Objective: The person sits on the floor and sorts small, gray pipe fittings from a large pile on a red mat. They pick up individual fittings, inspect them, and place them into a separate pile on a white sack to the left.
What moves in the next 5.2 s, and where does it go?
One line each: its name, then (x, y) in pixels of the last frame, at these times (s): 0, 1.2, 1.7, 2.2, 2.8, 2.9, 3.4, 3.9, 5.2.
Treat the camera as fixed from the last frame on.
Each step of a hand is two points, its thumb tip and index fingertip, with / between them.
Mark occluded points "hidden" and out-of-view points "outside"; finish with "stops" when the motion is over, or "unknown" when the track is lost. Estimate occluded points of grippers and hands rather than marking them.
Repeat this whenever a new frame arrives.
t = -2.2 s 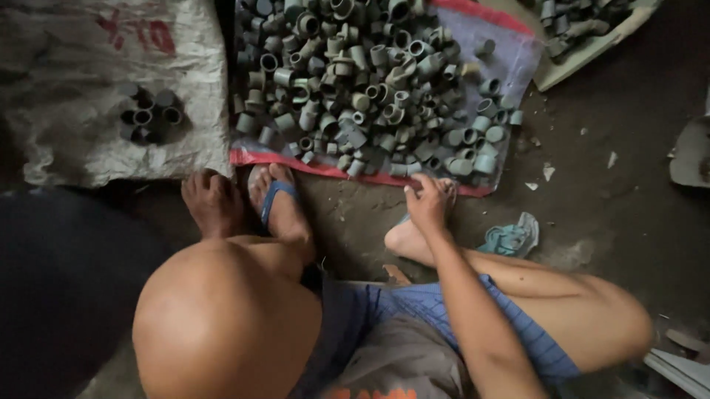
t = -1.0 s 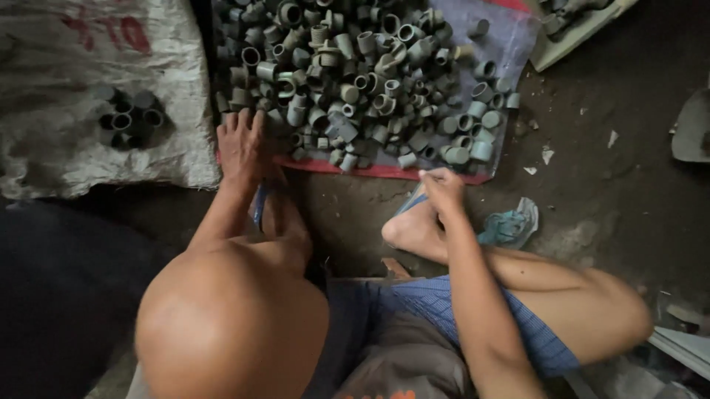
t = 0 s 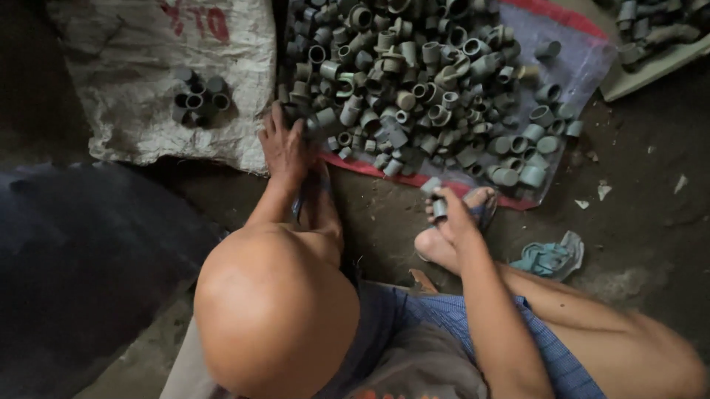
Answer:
small gray pipe cap: (440, 207) (340, 167) hidden hidden hidden hidden hidden hidden hidden
small gray pipe cap: (430, 186) (328, 156) hidden hidden hidden hidden hidden hidden hidden
wide gray pipe cap: hidden (329, 181) (250, 83) (219, 6) (213, 10) stops
wide gray pipe cap: hidden (288, 112) (288, 112) (288, 112) (316, 128) (330, 139) (439, 191) (545, 178) hidden
left hand: (315, 140)/(302, 124) (314, 145)/(336, 149) (213, 73)/(234, 72) (202, 42)/(214, 37) (317, 143)/(301, 109) (334, 157)/(321, 122) (358, 186)/(356, 173) (355, 180)/(357, 170) (352, 174)/(351, 164)
right hand: (434, 189)/(430, 193) (340, 198)/(353, 149) (404, 229)/(405, 216) (402, 224)/(402, 213) (392, 215)/(393, 197) (380, 204)/(385, 182) (427, 192)/(436, 181) (531, 176)/(545, 167) (424, 173)/(436, 165)

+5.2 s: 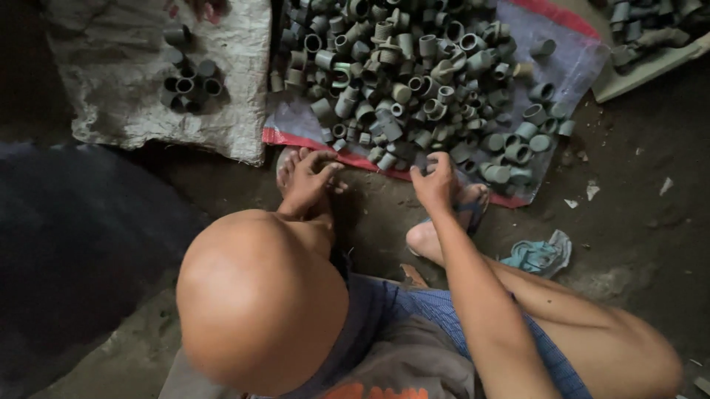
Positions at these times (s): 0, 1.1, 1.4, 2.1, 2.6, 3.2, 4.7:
small gray pipe fitting: (422, 162) (352, 165) (342, 174) hidden hidden hidden hidden
left hand: (343, 168)/(342, 157) (346, 173)/(347, 157) (329, 170)/(324, 153) (173, 83)/(177, 94) (239, 149)/(224, 130) (215, 159)/(197, 138) outside
right hand: (415, 169)/(427, 161) (367, 169)/(369, 155) (325, 190)/(330, 158) (403, 221)/(404, 210) (399, 220)/(402, 209) (401, 220)/(403, 209) (412, 213)/(418, 210)

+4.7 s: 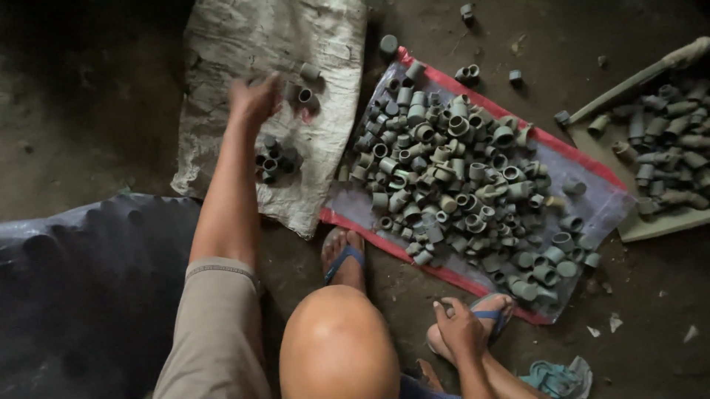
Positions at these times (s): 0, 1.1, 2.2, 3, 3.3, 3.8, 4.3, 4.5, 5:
gray pipe socket: hidden hidden hidden (327, 123) (326, 101) stops
short gray pipe cap: hidden hidden hidden hidden hidden (378, 202) (397, 194) (386, 191) (377, 203)
left hand: (281, 73)/(272, 82) (286, 119)/(259, 92) (379, 174)/(388, 149) (320, 116)/(314, 128) (324, 143)/(324, 142) (370, 213)/(371, 194) (400, 207)/(391, 195) (391, 201)/(381, 192) (359, 207)/(347, 190)

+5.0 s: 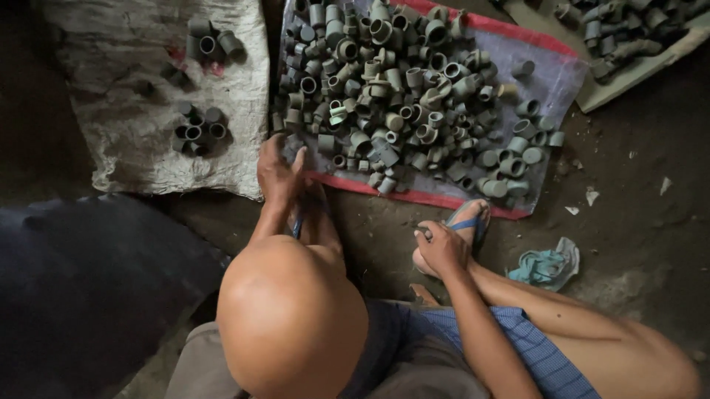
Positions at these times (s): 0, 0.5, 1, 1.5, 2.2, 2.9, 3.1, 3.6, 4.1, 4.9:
small dark gray pipe fitting: (293, 117) (287, 122) (280, 126) (266, 130) (247, 136) (192, 118) (202, 125) (152, 83) hidden hidden
left hand: (305, 152)/(286, 138) (304, 130)/(287, 112) (291, 134)/(275, 118) (292, 99)/(290, 72) (256, 141)/(249, 126) (182, 123)/(189, 110) (192, 120)/(203, 113) (233, 134)/(237, 127) (325, 9)/(322, 21) (397, 181)/(391, 184)
right hand: (419, 235)/(419, 227) (418, 235)/(420, 227) (418, 235)/(419, 226) (418, 235)/(419, 228) (417, 237)/(420, 229) (417, 237)/(421, 229) (417, 239)/(421, 231) (426, 231)/(427, 224) (485, 162)/(486, 153) (433, 145)/(437, 141)

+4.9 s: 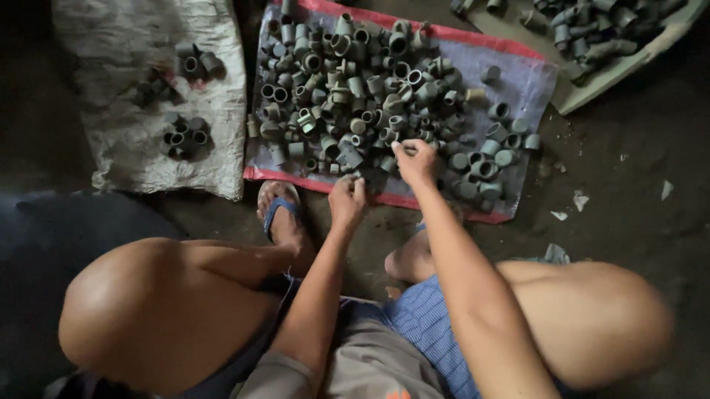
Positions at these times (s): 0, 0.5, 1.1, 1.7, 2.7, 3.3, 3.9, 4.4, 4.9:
gray-green threaded pipe plug: hidden (382, 161) (347, 189) hidden hidden hidden hidden hidden hidden
small gray pipe cap: hidden hidden hidden hidden hidden (397, 174) (216, 102) (180, 104) (180, 104)
small gray pipe cap: hidden hidden hidden hidden hidden hidden (234, 143) (237, 163) hidden
left hand: (362, 182)/(358, 186) (371, 162)/(364, 161) (350, 191)/(358, 186) (367, 182)/(372, 186) (367, 197)/(368, 201) (364, 199)/(368, 202) (358, 189)/(363, 191) (353, 201)/(362, 199) (372, 190)/(372, 192)
right hand: (396, 147)/(402, 144) (393, 169)/(394, 163) (395, 145)/(403, 129) (387, 146)/(401, 140) (386, 195)/(390, 181) (379, 174)/(383, 175) (209, 111)/(213, 123) (249, 161)/(224, 148) (273, 183)/(277, 171)

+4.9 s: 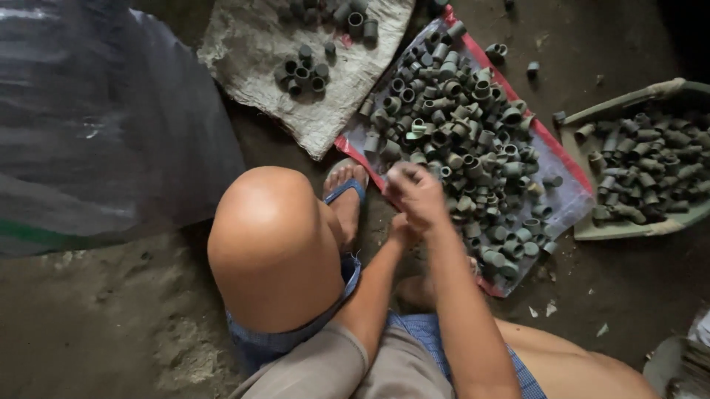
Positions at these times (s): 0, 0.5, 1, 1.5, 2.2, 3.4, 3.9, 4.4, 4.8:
gray-green threaded pipe plug: hidden hidden (458, 228) (428, 242) hidden (441, 223) (434, 213) (418, 247) (416, 235)
left hand: (424, 219)/(419, 220) (426, 216)/(419, 217) (461, 202)/(471, 222) (426, 224)/(415, 233) (415, 230)/(410, 229) (443, 208)/(447, 218) (434, 195)/(452, 207) (432, 224)/(424, 242) (418, 216)/(421, 235)
right hand: (389, 176)/(394, 167) (421, 161)/(415, 149) (457, 230)/(468, 218) (438, 250)/(435, 248) (444, 249)/(447, 247) (483, 189)/(486, 182) (491, 188)/(493, 188) (468, 251)/(473, 245) (460, 237)/(474, 224)

